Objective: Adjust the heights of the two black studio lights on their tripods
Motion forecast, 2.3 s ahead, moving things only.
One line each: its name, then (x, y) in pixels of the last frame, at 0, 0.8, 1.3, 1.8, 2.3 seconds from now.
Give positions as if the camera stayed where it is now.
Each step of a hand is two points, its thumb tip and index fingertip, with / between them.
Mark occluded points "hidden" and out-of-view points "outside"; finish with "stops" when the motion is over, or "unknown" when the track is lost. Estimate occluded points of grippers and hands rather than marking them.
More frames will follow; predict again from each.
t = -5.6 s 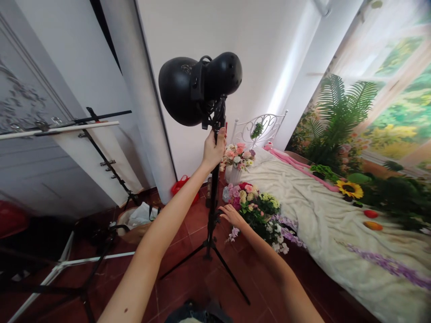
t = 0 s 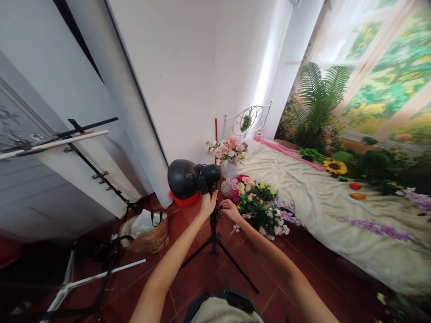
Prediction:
black dome lamp on tripod: (195, 178) (198, 195) (194, 201) (193, 202) (192, 206)
left hand: (216, 190)/(216, 198) (216, 204)/(213, 200) stops
right hand: (221, 210)/(222, 204) (221, 205)/(220, 205) (221, 205)/(219, 210) (220, 206)/(220, 214) (219, 206)/(219, 211)

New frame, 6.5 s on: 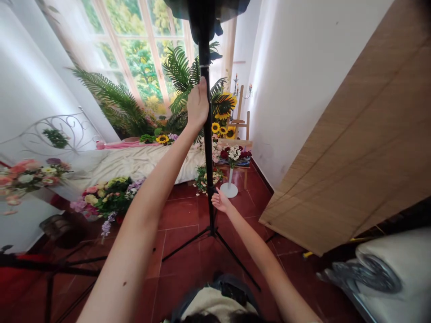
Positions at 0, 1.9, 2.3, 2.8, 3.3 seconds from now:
right hand: (216, 187)/(220, 197) (213, 191)/(214, 190) (214, 190)/(215, 188) (217, 186)/(214, 195) (215, 190)/(215, 194)

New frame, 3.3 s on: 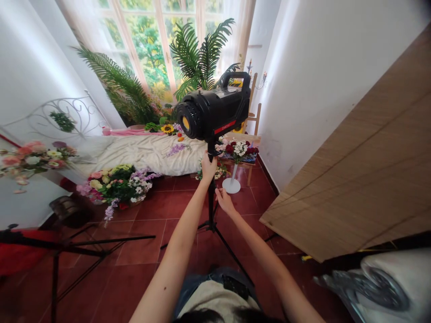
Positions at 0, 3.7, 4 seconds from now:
left hand: (216, 153)/(214, 153) outside outside
right hand: (216, 189)/(216, 193) (3, 231)/(1, 232) outside

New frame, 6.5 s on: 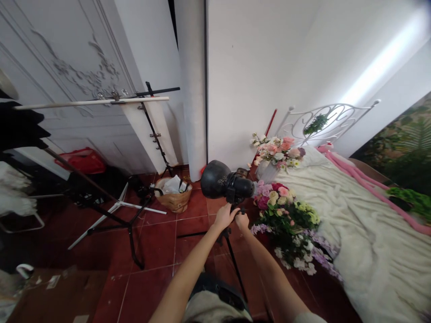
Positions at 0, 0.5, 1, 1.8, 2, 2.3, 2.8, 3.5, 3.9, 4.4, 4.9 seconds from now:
black dome lamp on tripod: (227, 183) (227, 183) (226, 183) (226, 181) (226, 177) (229, 156) (242, 80) (243, 56) (238, 58) (240, 56) (243, 56)
left hand: (238, 209)/(236, 205) (238, 209)/(236, 203) (238, 209)/(235, 202) (233, 211)/(234, 206) (226, 213)/(230, 208) (231, 219)/(232, 212) (236, 217)/(234, 210) stops

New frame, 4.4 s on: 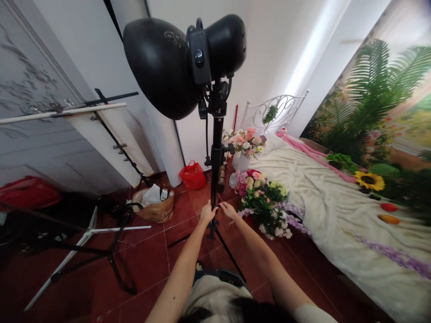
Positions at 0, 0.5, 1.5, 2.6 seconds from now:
black dome lamp on tripod: (189, 61) (191, 61) (198, 56) (196, 57)

